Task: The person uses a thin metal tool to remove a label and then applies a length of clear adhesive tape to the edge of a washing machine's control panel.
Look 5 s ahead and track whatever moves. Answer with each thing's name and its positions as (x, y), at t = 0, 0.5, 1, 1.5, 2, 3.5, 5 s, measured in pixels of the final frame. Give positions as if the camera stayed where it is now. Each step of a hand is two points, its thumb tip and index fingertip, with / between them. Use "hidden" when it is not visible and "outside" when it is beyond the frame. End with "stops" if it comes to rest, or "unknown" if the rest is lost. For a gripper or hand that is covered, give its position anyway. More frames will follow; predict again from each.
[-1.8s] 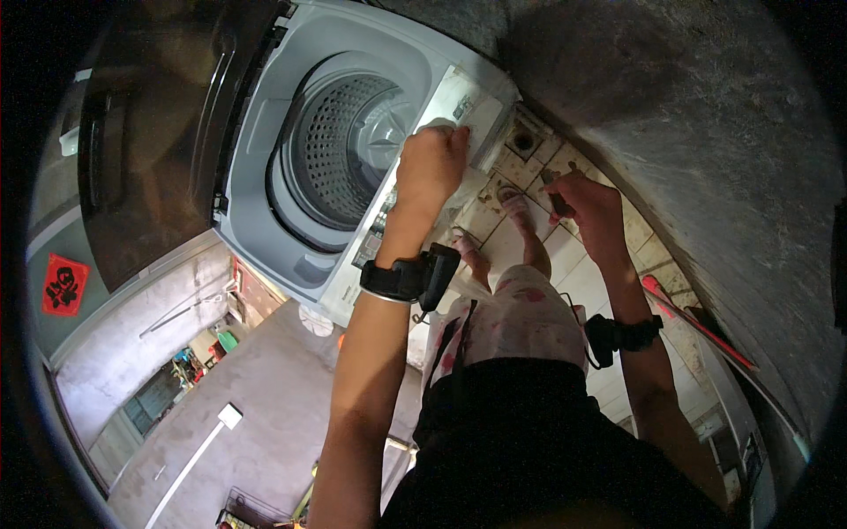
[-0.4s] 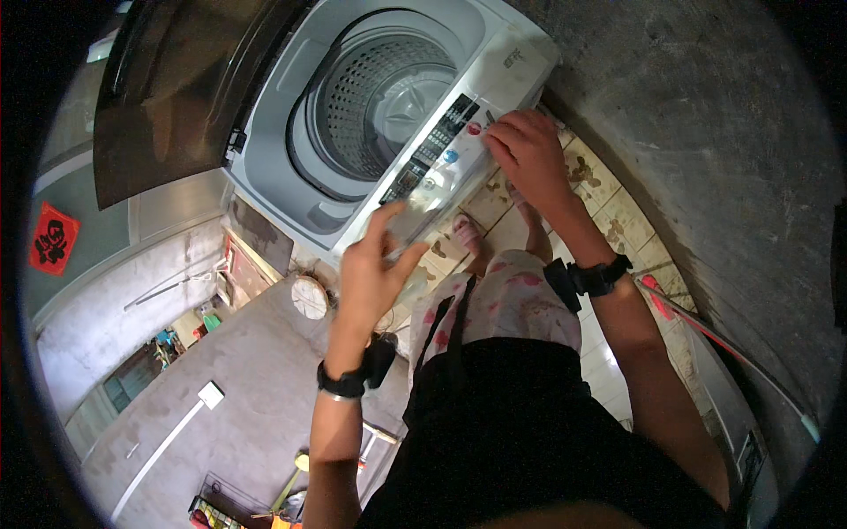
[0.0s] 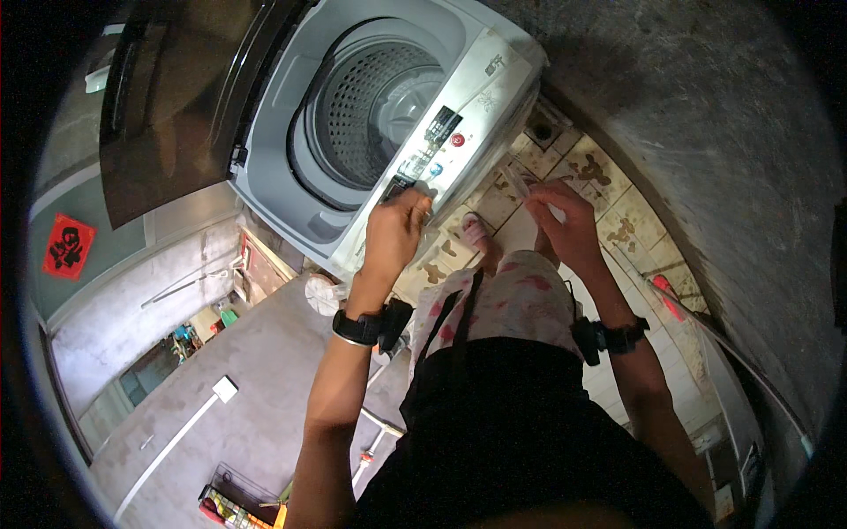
thin metal blade: (517, 183) (521, 211) (506, 203) (476, 206) (472, 217) (420, 207) (420, 193)
clear plastic film: (430, 231) (361, 297) (433, 245) (369, 316) (369, 302) (334, 285) (382, 252)
left hand: (426, 200)/(424, 202) (358, 271)/(355, 277) (432, 185)/(419, 194) (357, 270)/(360, 285) (345, 256)/(353, 256) (405, 219)/(389, 212) (366, 215)/(367, 216)
right hand: (534, 205)/(533, 199) (536, 243)/(533, 238) (515, 230)/(515, 222) (494, 236)/(492, 228) (487, 248)/(485, 240) (433, 220)/(432, 222) (430, 209)/(433, 203)

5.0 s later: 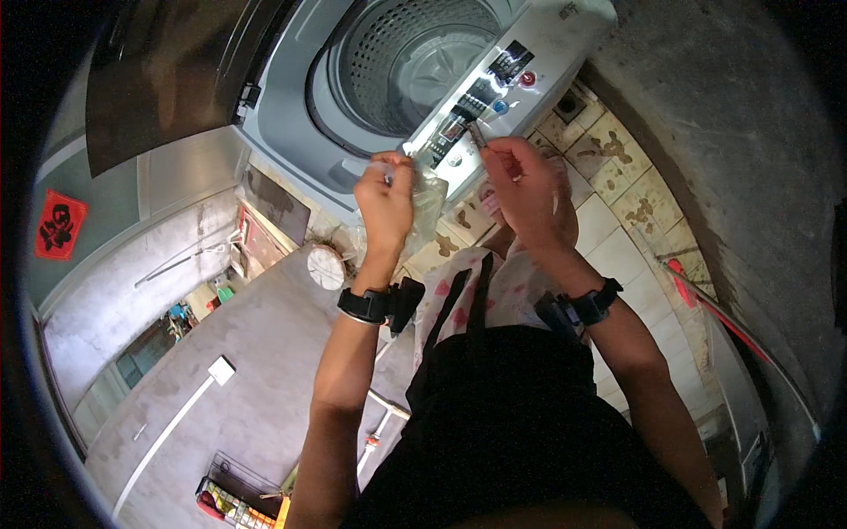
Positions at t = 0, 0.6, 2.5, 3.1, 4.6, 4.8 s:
thin metal blade: (476, 136) (466, 143) (456, 179) (415, 160) (439, 154) (438, 162)
clear plastic film: (423, 205) (445, 220) (369, 292) (407, 260) (368, 277) (372, 278)
left hand: (408, 161)/(407, 162) (409, 164)/(412, 163) (402, 207)/(392, 197) (392, 224)/(385, 218) (409, 180)/(403, 173) (408, 179)/(400, 173)
right hand: (488, 155)/(491, 150) (476, 164)/(479, 162) (470, 194)/(474, 191) (438, 151)/(431, 146) (457, 149)/(456, 147) (458, 159)/(459, 156)

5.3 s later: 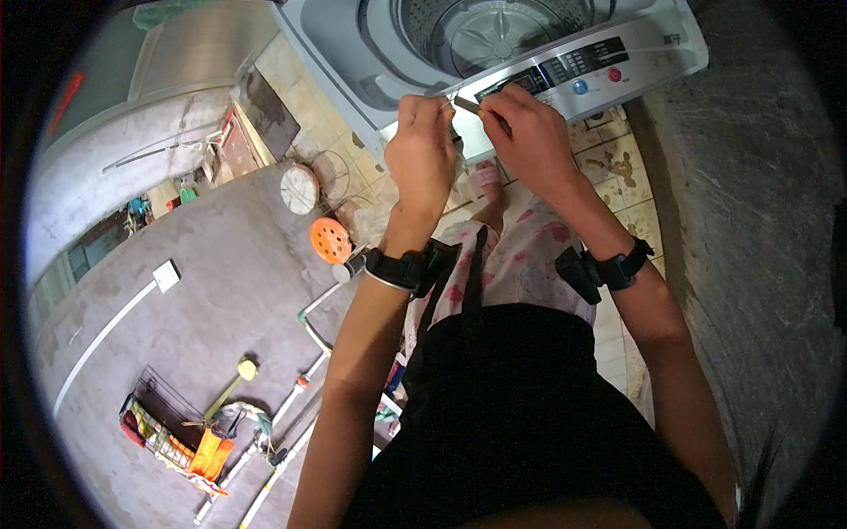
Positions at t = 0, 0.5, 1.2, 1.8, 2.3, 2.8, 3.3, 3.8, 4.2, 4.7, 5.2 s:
thin metal blade: (467, 106) (474, 121) (494, 118) (507, 129) (501, 133) (514, 136) (511, 133) (507, 135) (519, 137) (519, 138) (503, 136)
clear plastic film: (380, 218) (378, 216) (378, 212) (370, 210) (370, 210) (370, 208) (367, 198) (367, 203) (447, 174) (443, 179) (431, 185)
left hand: (449, 112)/(444, 108) (449, 113)/(444, 109) (446, 116)/(442, 108) (444, 123)/(445, 113) (452, 107)/(451, 104) (449, 112)/(444, 103) (452, 117)/(455, 107) (445, 126)/(453, 108) (446, 119)/(449, 104) (436, 132)/(448, 117) (441, 127)/(455, 114)
right hand: (488, 114)/(490, 108) (492, 133)/(497, 133) (514, 131)/(515, 125) (523, 144)/(526, 139) (519, 149)/(522, 144) (532, 153)/(533, 145) (530, 150)/(531, 144) (524, 152)/(528, 145) (539, 153)/(540, 151) (537, 154)/(538, 150) (524, 154)/(525, 147)

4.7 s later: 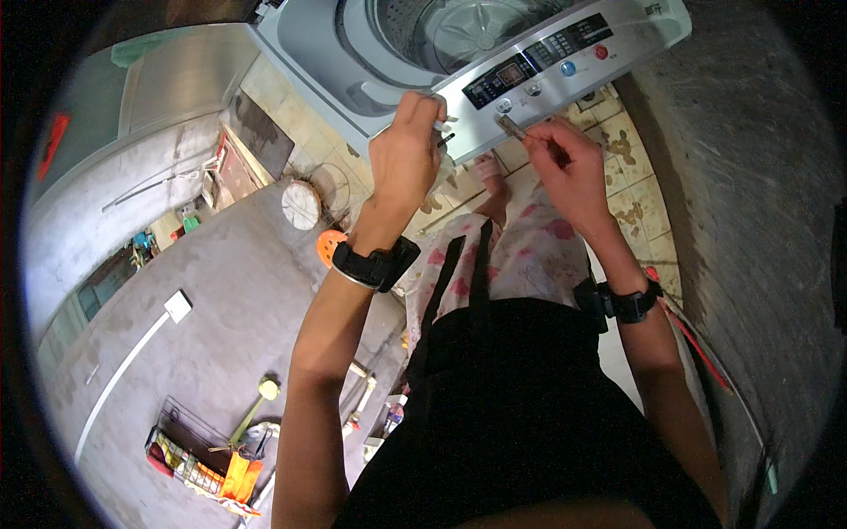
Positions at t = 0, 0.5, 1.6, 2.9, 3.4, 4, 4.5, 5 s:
thin metal blade: (512, 127) (495, 127) (464, 132) (462, 126) (459, 118) (459, 128) stops
clear plastic film: (441, 179) (430, 186) (318, 285) (414, 206) (420, 215) (421, 198) stops
left hand: (427, 131)/(438, 115) (431, 126)/(445, 111) (296, 247)/(293, 248) (434, 144)/(433, 109) (434, 146)/(426, 109) (434, 139)/(427, 110) stops
right hand: (532, 141)/(533, 137) (519, 143)/(519, 136) (487, 144)/(487, 140) (476, 142)/(479, 147) (473, 135)/(476, 138) (466, 145)/(473, 145) (470, 147)/(473, 153) (472, 149)/(473, 154)

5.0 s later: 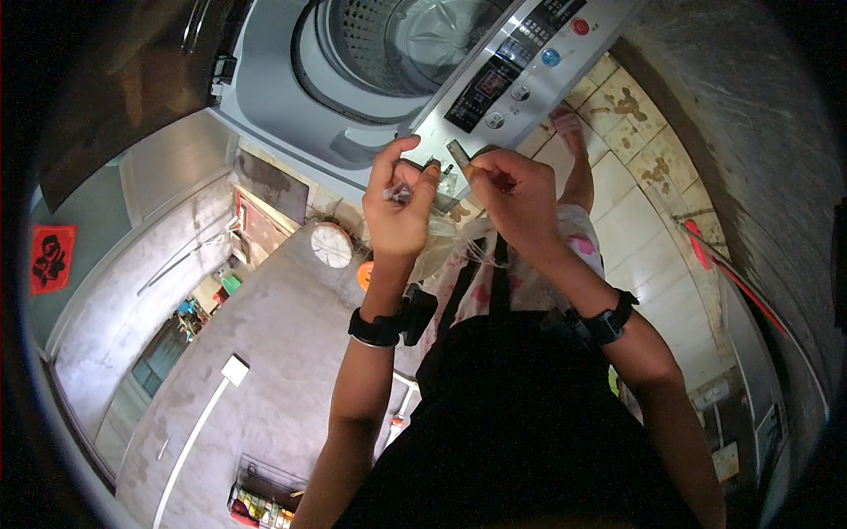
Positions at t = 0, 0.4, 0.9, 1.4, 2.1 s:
thin metal blade: (459, 155) (453, 149) (456, 150) (478, 148) (514, 143)
clear plastic film: (438, 241) (441, 241) (442, 238) (450, 214) (425, 206)
left hand: (433, 172)/(417, 142) (434, 172)/(419, 142) (437, 171)/(421, 143) (440, 159)/(426, 146) (431, 151)/(418, 143)
right hand: (477, 173)/(479, 176) (468, 169)/(470, 170) (471, 167)/(474, 168) (494, 168)/(490, 165) (529, 160)/(524, 159)

